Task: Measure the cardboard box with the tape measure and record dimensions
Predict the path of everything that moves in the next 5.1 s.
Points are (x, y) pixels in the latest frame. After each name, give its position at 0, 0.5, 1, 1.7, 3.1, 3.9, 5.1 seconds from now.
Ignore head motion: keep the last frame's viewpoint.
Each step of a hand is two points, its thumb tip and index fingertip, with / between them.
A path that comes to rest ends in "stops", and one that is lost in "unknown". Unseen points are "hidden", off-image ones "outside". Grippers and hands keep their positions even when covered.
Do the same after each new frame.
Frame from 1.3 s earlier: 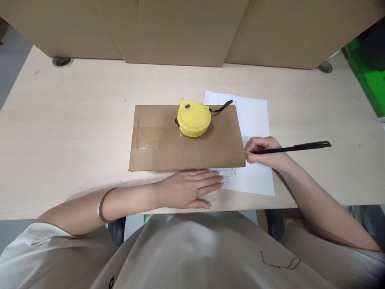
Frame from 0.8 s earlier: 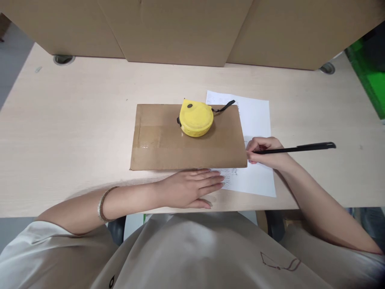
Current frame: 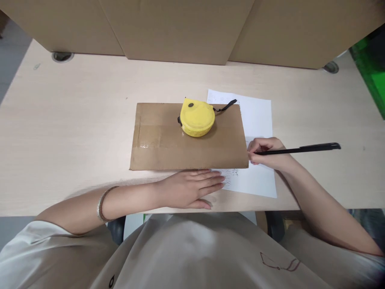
black pen: (296, 149) (298, 149) (299, 149) (300, 150) (301, 150) (304, 149) (261, 131)
right hand: (238, 156)/(253, 157) (238, 155)/(255, 157) (240, 155)/(257, 157) (241, 155)/(257, 157) (241, 155)/(259, 158) (242, 155)/(260, 158) (253, 116)/(268, 123)

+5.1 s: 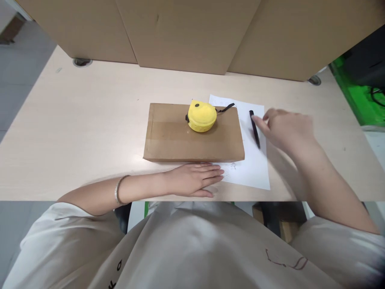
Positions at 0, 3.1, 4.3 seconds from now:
brown cardboard box: (194, 132) (203, 132) (163, 133)
yellow tape measure: (202, 116) (229, 56) (235, 69)
left hand: (213, 197)/(222, 178) (188, 75)/(191, 55) (145, 87)/(144, 77)
right hand: (249, 118)/(262, 125) (220, 30)/(216, 56) (243, 42)/(227, 66)

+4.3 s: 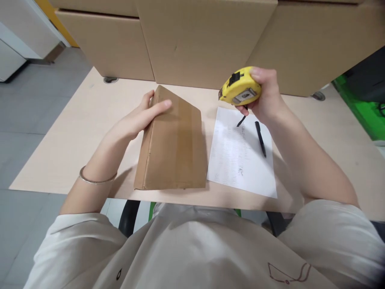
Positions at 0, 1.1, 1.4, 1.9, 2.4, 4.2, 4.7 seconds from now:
brown cardboard box: (173, 140) (206, 154) (207, 159) (206, 155) (205, 154) (205, 147) (206, 136)
yellow tape measure: (241, 88) (209, 113) (184, 111) (206, 112) (241, 109) (226, 94) (291, 122)
left hand: (164, 100)/(162, 92) (188, 129)/(182, 108) (189, 128)/(189, 113) (181, 112)/(187, 112) (182, 113)/(186, 116) (174, 194)/(170, 151) (153, 105)/(175, 119)
right hand: (247, 68)/(234, 85) (201, 98)/(206, 111) (170, 102)/(183, 113) (193, 103)/(203, 114) (231, 99)/(232, 112) (214, 92)/(217, 102) (306, 106)/(278, 114)

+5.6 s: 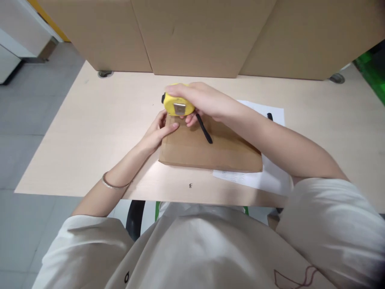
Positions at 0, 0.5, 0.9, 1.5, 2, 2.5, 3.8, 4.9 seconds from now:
yellow tape measure: (178, 101) (216, 107) (245, 111) (277, 115) (278, 114) hidden (211, 126) (211, 126)
black pen: (271, 118) (271, 118) (271, 118) (271, 118) (271, 118) (271, 118) (271, 118) (310, 150)
left hand: (179, 124)/(176, 111) (177, 121)/(176, 110) (172, 109)/(176, 111) (171, 109)/(176, 112) (170, 109)/(176, 112) (170, 110)/(175, 112) (175, 133)/(175, 108) (173, 133)/(172, 108)

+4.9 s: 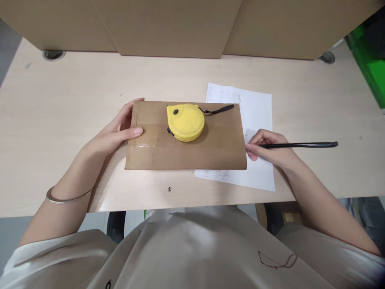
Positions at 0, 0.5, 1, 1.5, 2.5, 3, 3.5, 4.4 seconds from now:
right hand: (240, 148)/(252, 148) (237, 152)/(251, 153) (238, 153)/(251, 154) (237, 152)/(253, 153) (239, 152)/(255, 153) (241, 152)/(256, 153) stops

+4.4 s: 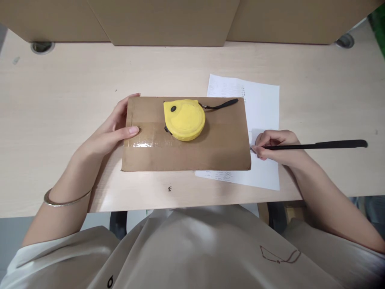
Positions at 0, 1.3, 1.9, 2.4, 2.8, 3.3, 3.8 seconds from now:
brown cardboard box: (186, 134) (186, 134) (186, 134) (186, 134) (186, 134) (187, 134) (179, 132)
yellow tape measure: (185, 119) (185, 119) (185, 119) (185, 119) (185, 119) (200, 113) (289, 99)
black pen: (312, 145) (319, 144) (319, 144) (266, 112) (254, 115) (255, 123) (258, 137)
left hand: (138, 133)/(138, 96) (138, 133)/(138, 96) (137, 133)/(136, 96) (139, 131)/(138, 96) (142, 128)/(141, 93) (116, 97)/(139, 94) (95, 94)/(134, 96)
right hand: (246, 150)/(262, 151) (250, 149)/(265, 150) (253, 150)/(266, 151) (259, 120)/(269, 138) (250, 114)/(258, 123) (187, 128)/(199, 106) (280, 78)/(250, 94)

